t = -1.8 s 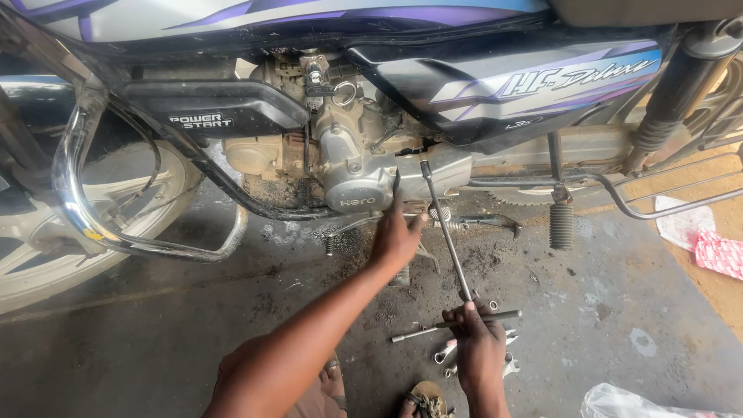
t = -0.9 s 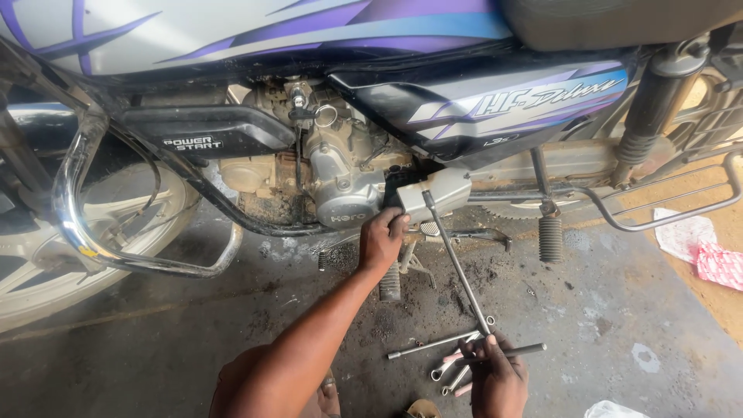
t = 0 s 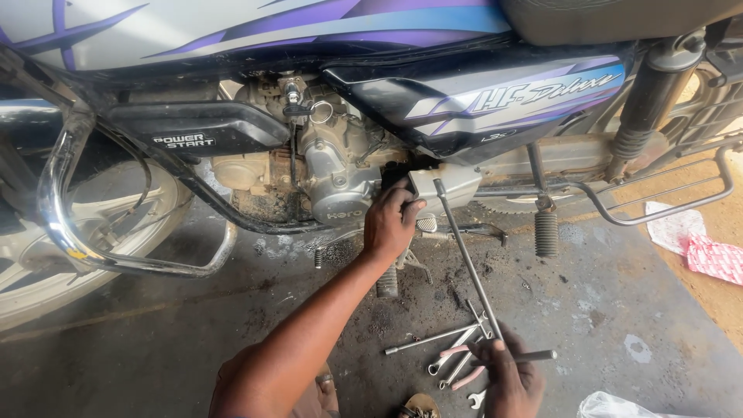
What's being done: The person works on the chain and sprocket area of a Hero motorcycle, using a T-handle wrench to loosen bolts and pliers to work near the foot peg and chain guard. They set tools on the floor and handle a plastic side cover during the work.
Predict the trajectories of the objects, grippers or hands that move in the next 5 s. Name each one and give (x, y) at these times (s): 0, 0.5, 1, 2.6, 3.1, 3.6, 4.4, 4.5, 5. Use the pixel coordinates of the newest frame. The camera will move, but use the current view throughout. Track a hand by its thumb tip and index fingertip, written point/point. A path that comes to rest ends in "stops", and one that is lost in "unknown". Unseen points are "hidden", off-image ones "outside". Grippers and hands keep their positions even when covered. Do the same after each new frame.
silver sprocket cover: (445, 187) (453, 192) (402, 308) (291, 289) (335, 254) stops
thin T-handle socket wrench: (470, 269) (488, 291) (506, 363) (363, 300) stops
long T-handle socket wrench: (433, 338) (433, 338) (433, 338) (433, 338) (433, 338) (433, 338) (433, 338) (433, 338) (417, 331)
left hand: (421, 202)/(409, 205) (424, 215)/(414, 217) (401, 275)/(386, 276) (271, 326)/(284, 306) (373, 265)/(395, 250) (420, 274)/(424, 256) (425, 259)/(423, 241) (427, 258)/(425, 241) (416, 262)/(416, 249)
right hand: (501, 344)/(498, 326) (537, 371)/(525, 353) outside/(580, 401) (450, 369)/(441, 361) unknown

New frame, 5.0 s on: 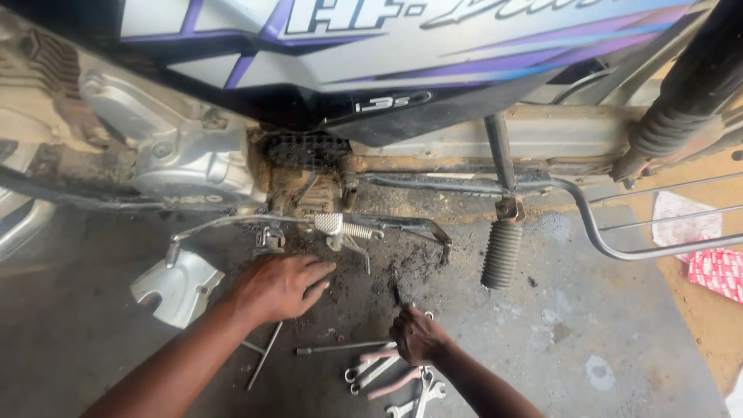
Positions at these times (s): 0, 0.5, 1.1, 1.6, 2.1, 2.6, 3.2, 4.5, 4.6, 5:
long T-handle socket wrench: (348, 346) (486, 339) (445, 271) (447, 269) (430, 250) (455, 263) (441, 259) (437, 260) (444, 261) (434, 258)
left hand: (323, 286)/(330, 265) (342, 272)/(348, 251) (447, 273)/(440, 231) (449, 281)/(445, 245) (529, 358)/(493, 353) (445, 273)/(446, 273) (454, 288)/(458, 294) (448, 285)/(459, 284) (449, 285)/(460, 288) (449, 284)/(453, 290)
right hand: (388, 340)/(387, 317) (505, 410)/(486, 394) (469, 329)/(448, 329) (469, 328)/(451, 326) (460, 338)/(449, 340) (470, 329)/(477, 305) (434, 407)/(424, 382) (450, 350)/(454, 333) (453, 341)/(459, 324) (439, 352)/(474, 337)

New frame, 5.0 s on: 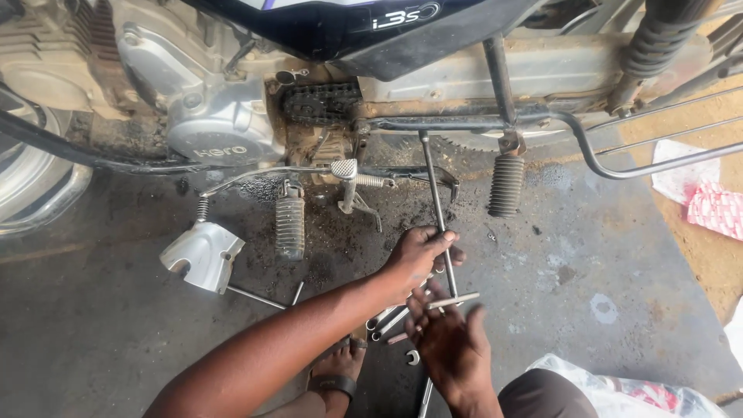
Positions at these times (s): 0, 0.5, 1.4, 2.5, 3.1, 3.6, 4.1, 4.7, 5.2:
long T-handle socket wrench: (439, 217) (441, 219) (448, 220) hidden hidden (604, 312) (626, 255) (620, 223) (583, 218)
left hand: (454, 238)/(459, 245) (455, 231)/(462, 242) (456, 217)/(463, 233) (363, 277)/(358, 275) (360, 311)/(368, 304) (511, 302)/(515, 284) (615, 237)/(614, 228) (609, 213)/(593, 189) (707, 294)/(656, 304)
right hand: (449, 305)/(481, 289) (467, 311)/(468, 302) (496, 287)/(449, 280) unknown

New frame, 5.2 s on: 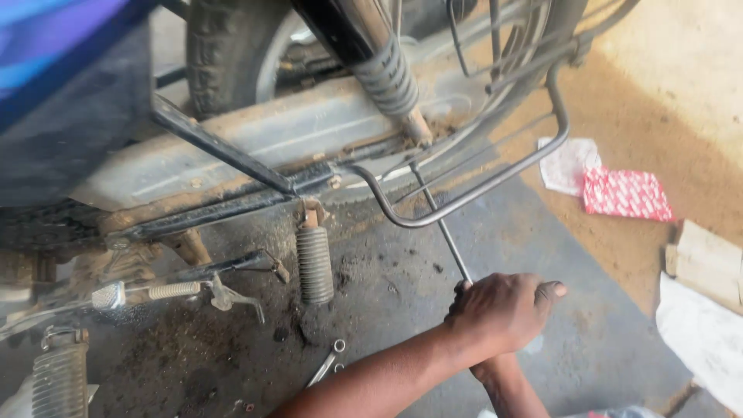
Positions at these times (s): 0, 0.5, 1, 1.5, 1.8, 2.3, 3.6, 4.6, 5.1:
long T-handle socket wrench: (445, 232) (463, 227) (463, 237) (460, 236) (460, 238) (464, 231) hidden (416, 351) (416, 351)
left hand: (561, 290)/(527, 310) (454, 294)/(463, 321) (479, 262)/(487, 268) (477, 257)/(491, 260) (473, 247)/(484, 259) (403, 174)/(417, 168) (302, 378)/(316, 364) (396, 281)/(387, 251) (397, 254)/(384, 230)
right hand: (474, 295)/(459, 294) (506, 285)/(511, 278) (490, 327)/(535, 299) (499, 318)/(532, 296) (481, 349)/(475, 339) (516, 298)/(555, 283) unknown

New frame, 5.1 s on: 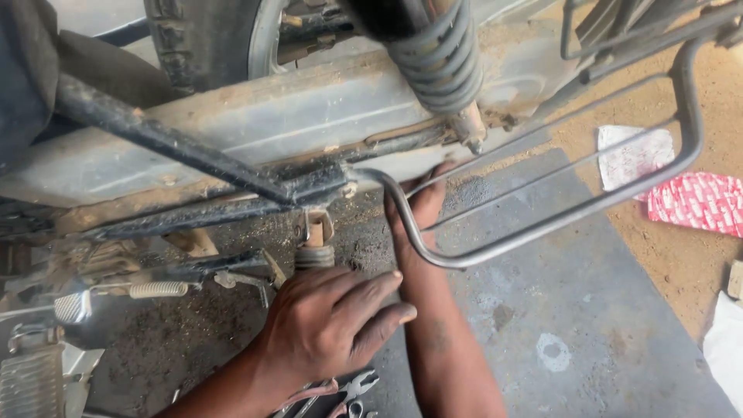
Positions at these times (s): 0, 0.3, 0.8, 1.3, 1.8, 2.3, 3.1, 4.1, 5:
long T-handle socket wrench: (421, 353) (421, 353) (421, 353) (422, 363) (450, 358) (581, 274) (547, 239) (526, 223) (552, 227)
grey lower chain guard: (401, 168) (427, 207) (595, 351) outside stops
left hand: (407, 312)/(392, 274) (403, 304)/(387, 259) (405, 292)/(386, 254) (406, 342)/(399, 308) outside outside outside outside (585, 282)/(592, 297)
right hand: (451, 167)/(429, 165) (500, 197)/(479, 183) (647, 278)/(643, 284) (438, 410)/(443, 401) (480, 411)/(463, 398) (678, 407)/(621, 380) (608, 347)/(581, 327) (585, 329)/(572, 315) (591, 409)/(642, 368)

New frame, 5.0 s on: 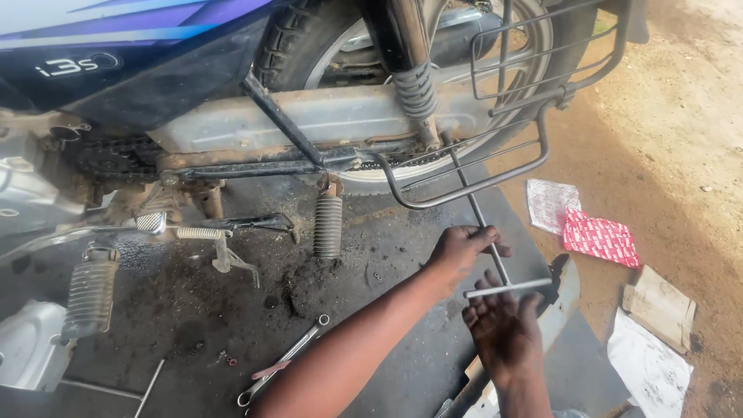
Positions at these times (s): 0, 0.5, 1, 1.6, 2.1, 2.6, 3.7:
long T-handle socket wrench: (476, 210) (462, 199) (473, 200) (478, 207) (463, 206) (463, 208) (455, 218)
left hand: (491, 230)/(496, 242) (484, 222)/(492, 232) (493, 223)/(501, 232) (499, 231)/(507, 240) (477, 226)/(486, 232) (479, 222)/(489, 229) (436, 209)/(437, 199)
right hand: (487, 279)/(509, 249) (512, 329)/(507, 327) (534, 271)/(522, 260) (489, 285)/(479, 258) (489, 285)/(500, 264) (479, 351)/(484, 337) (474, 273)/(462, 267)

